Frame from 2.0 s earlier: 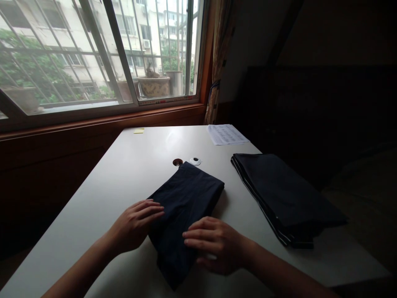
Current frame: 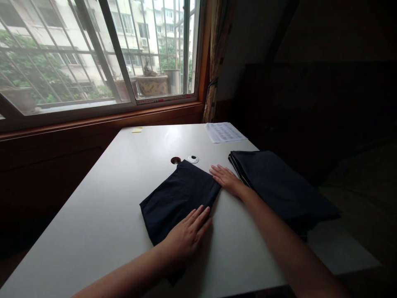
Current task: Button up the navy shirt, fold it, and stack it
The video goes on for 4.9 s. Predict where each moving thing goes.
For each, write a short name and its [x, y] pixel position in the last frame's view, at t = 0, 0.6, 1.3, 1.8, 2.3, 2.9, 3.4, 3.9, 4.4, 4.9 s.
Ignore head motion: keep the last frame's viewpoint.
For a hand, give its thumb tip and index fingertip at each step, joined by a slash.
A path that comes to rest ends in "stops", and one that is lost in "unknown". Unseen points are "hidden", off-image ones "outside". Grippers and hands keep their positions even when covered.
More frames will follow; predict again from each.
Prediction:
navy button-up shirt: [179, 207] [171, 195] stops
left hand: [199, 237]/[214, 220] [148, 225]/[173, 215] [190, 216]/[193, 214] [189, 220]/[196, 217] [183, 227]/[190, 215] [171, 204]/[169, 188] [168, 205]/[167, 188] [155, 193]/[156, 184] [168, 209]/[166, 193] [171, 202]/[171, 188]
right hand: [215, 178]/[209, 171] [216, 203]/[211, 190] [208, 206]/[205, 203] [207, 215]/[201, 215] [217, 220]/[210, 218] [181, 191]/[184, 177] [176, 211]/[172, 194] [174, 226]/[171, 196] [177, 231]/[173, 196] [191, 192]/[190, 179]

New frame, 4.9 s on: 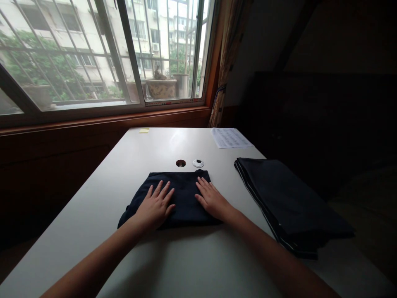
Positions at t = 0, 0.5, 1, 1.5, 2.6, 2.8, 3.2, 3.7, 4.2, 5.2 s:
navy button-up shirt: [177, 199] [177, 199] [177, 199] [177, 199] [177, 199] [177, 199] [177, 199] [177, 199] [172, 201] [194, 225]
left hand: [175, 205]/[175, 190] [178, 183]/[175, 172] [146, 191]/[144, 181] [187, 201]/[189, 187] [150, 228]/[155, 208] [128, 226]/[140, 212] [124, 227]/[134, 218] [119, 222]/[125, 214] [121, 229]/[130, 215] [204, 237]/[203, 238]
right hand: [196, 196]/[195, 183] [197, 183]/[200, 172] [206, 185]/[209, 174] [201, 196]/[207, 182] unknown

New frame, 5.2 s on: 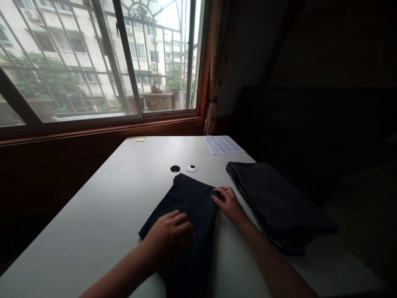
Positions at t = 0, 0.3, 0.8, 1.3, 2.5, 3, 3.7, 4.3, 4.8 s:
navy button-up shirt: [186, 228] [184, 230] [184, 229] [184, 226] [286, 191] [282, 194] [278, 197] stops
left hand: [192, 235]/[193, 236] [180, 191]/[181, 181] [176, 194]/[172, 175] [171, 211]/[170, 189] [265, 190]/[259, 167] [265, 192]/[267, 187] [267, 201]/[269, 191] unknown
right hand: [214, 197]/[214, 191] [214, 199]/[214, 192] [215, 198]/[219, 189] [212, 220]/[208, 204] [298, 168]/[294, 160] [301, 183]/[299, 181] [299, 189]/[295, 185] [301, 197]/[300, 190] [305, 197]/[303, 187]

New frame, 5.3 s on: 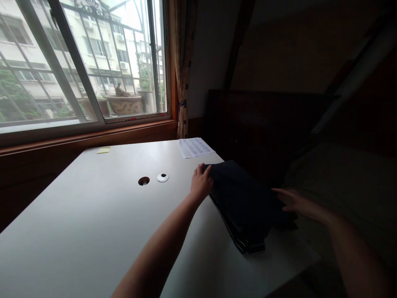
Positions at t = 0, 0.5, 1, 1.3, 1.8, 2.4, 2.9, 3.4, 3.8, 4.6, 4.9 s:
left hand: [212, 179]/[212, 166] [217, 204]/[221, 192] [167, 240]/[173, 220] [139, 265]/[144, 231] [138, 260]/[142, 223] stops

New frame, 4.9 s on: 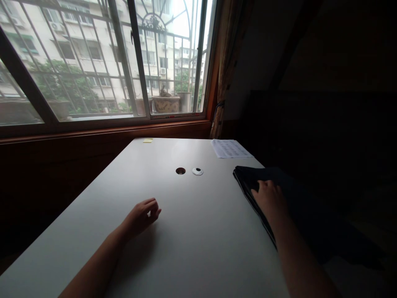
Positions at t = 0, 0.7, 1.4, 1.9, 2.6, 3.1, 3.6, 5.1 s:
navy button-up shirt: [293, 212] [283, 208] [188, 218] [193, 205] [175, 207] [169, 220] [167, 226] [169, 230]
left hand: [159, 210]/[154, 216] [166, 216]/[162, 221] [165, 210]/[156, 185] [174, 217]/[173, 205] [124, 173]/[123, 171] [138, 161]/[141, 156] [149, 208]/[149, 209] [152, 189]/[155, 184]
right hand: [254, 189]/[258, 183] [232, 186]/[231, 189] [177, 181]/[176, 184] [194, 161]/[191, 163] [214, 157]/[214, 162] [214, 159]/[210, 158] [179, 200]/[175, 194] [175, 199]/[169, 193]

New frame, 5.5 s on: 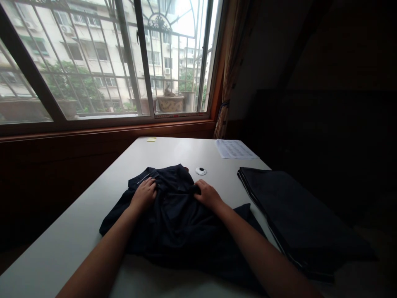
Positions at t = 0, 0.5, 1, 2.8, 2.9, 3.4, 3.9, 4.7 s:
navy button-up shirt: [176, 223] [180, 228] [188, 226] [170, 239] [170, 239] [169, 234] [183, 233] [183, 222]
left hand: [155, 190]/[159, 185] [159, 193]/[162, 192] [160, 194]/[163, 195] unknown
right hand: [195, 194]/[194, 190] [213, 209]/[210, 204] [233, 180]/[233, 175] [196, 255]/[197, 255] [190, 235]/[191, 235] [171, 192]/[169, 187] [187, 200]/[187, 199] [189, 196]/[186, 195]

